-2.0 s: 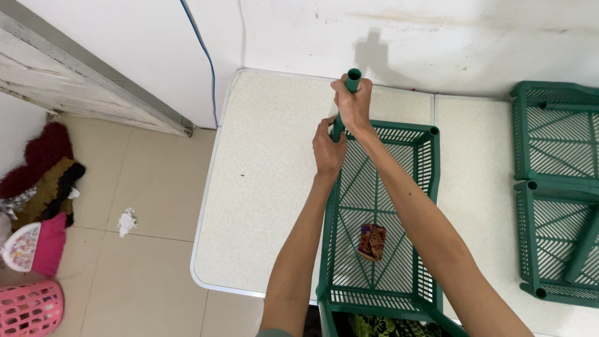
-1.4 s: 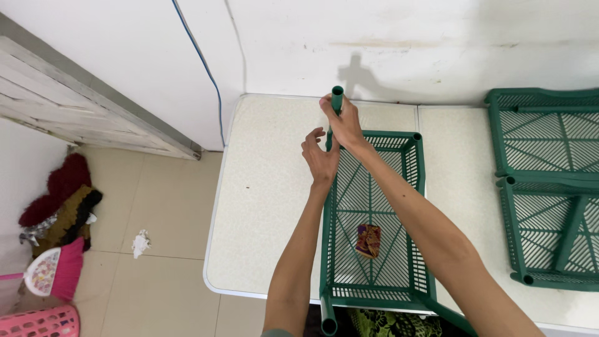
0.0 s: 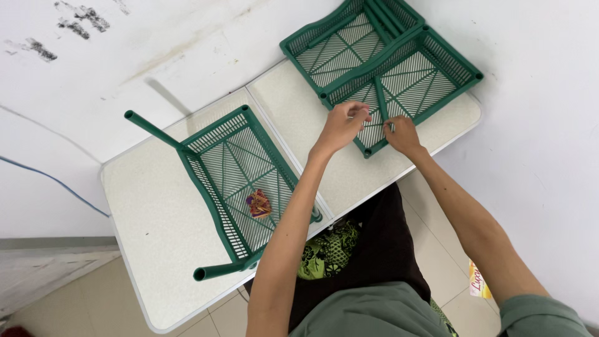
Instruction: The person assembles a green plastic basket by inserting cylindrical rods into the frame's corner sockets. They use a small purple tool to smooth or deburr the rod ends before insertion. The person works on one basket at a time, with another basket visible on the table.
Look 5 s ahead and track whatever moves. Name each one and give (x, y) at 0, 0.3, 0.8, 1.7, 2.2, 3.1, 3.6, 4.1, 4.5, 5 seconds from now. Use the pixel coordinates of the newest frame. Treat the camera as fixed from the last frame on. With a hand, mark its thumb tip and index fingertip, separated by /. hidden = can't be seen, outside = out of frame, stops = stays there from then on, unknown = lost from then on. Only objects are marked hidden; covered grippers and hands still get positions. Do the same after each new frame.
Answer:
green plastic rod: (382, 99) (393, 103) (372, 116) (248, 164) (248, 150) (267, 158) (265, 159) (263, 156) (261, 160) (272, 159)
small purple and brown patterned cloth: (259, 203) (259, 203) (259, 203) (303, 209) (292, 188) (271, 158) (270, 147) (273, 139) (268, 151) (284, 132)
left hand: (365, 112)/(368, 110) (355, 129)/(357, 128) (346, 129)/(342, 131) (257, 174)/(257, 180) (266, 164)/(267, 168) (271, 180)/(265, 175) (269, 178)/(263, 177) (267, 175)/(261, 172) (265, 178)/(258, 162) (279, 179)/(271, 174)
right hand: (386, 127)/(386, 124) (394, 128)/(405, 120) (367, 138)/(372, 132) (281, 206)/(285, 185) (301, 192)/(293, 188) (284, 163)/(267, 160) (283, 159)/(263, 147) (279, 153)/(263, 141) (281, 156)/(263, 148) (287, 145)/(272, 135)

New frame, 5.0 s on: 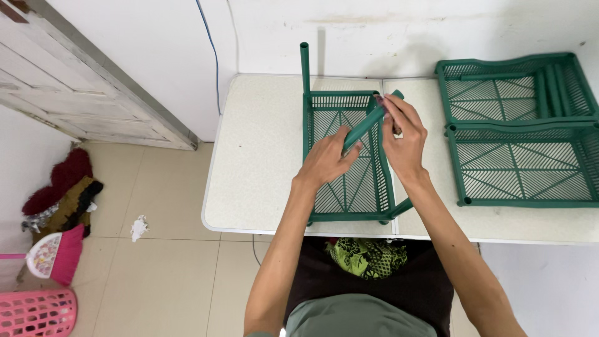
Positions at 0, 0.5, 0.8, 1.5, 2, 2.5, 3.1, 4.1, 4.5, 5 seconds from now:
green plastic rod: (371, 121) (370, 120) (373, 122) (370, 119) (359, 106) (368, 111) (363, 117) (366, 122) (367, 120) (367, 126)
small purple and brown patterned cloth: (383, 105) (364, 117) (366, 123) (374, 110) (376, 104) (358, 116) (354, 119) (361, 116) (372, 111) (379, 110)
left hand: (356, 147)/(347, 141) (358, 143)/(349, 137) (361, 145)/(352, 144) (362, 143)/(351, 146) (348, 133)/(346, 123) (347, 140)/(346, 117) (346, 140)/(343, 126) (360, 140)/(348, 133) (358, 140)/(348, 137) (359, 144)/(348, 143)
right hand: (383, 117)/(377, 100) (376, 125)/(369, 112) (381, 127)/(372, 117) (385, 119)/(377, 106) (381, 121)/(374, 110) (371, 125)/(360, 112) (370, 131)/(359, 116) (372, 127)/(363, 111) (379, 121)/(369, 106) (388, 116)/(379, 100)

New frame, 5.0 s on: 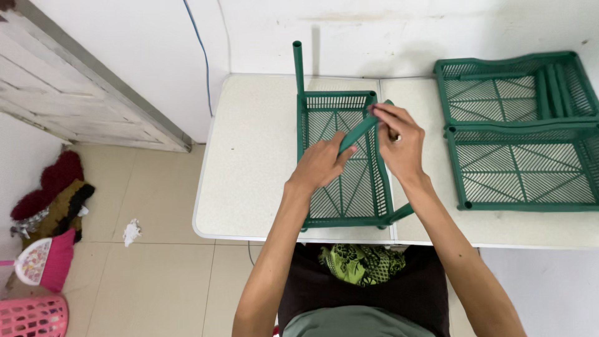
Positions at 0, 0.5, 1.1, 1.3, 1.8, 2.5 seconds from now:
small purple and brown patterned cloth: (374, 110) (372, 115) (357, 119) (354, 125) (376, 113) (363, 114)
left hand: (355, 145)/(344, 145) (354, 147)/(344, 143) (349, 147)/(341, 145) (352, 148)/(343, 145) (352, 147)/(343, 146) (355, 147)/(344, 132)
right hand: (383, 117)/(373, 101) (382, 122)/(372, 107) (370, 130)/(358, 117) (365, 132)/(353, 120) (380, 118)/(372, 102) (371, 123)/(362, 111)

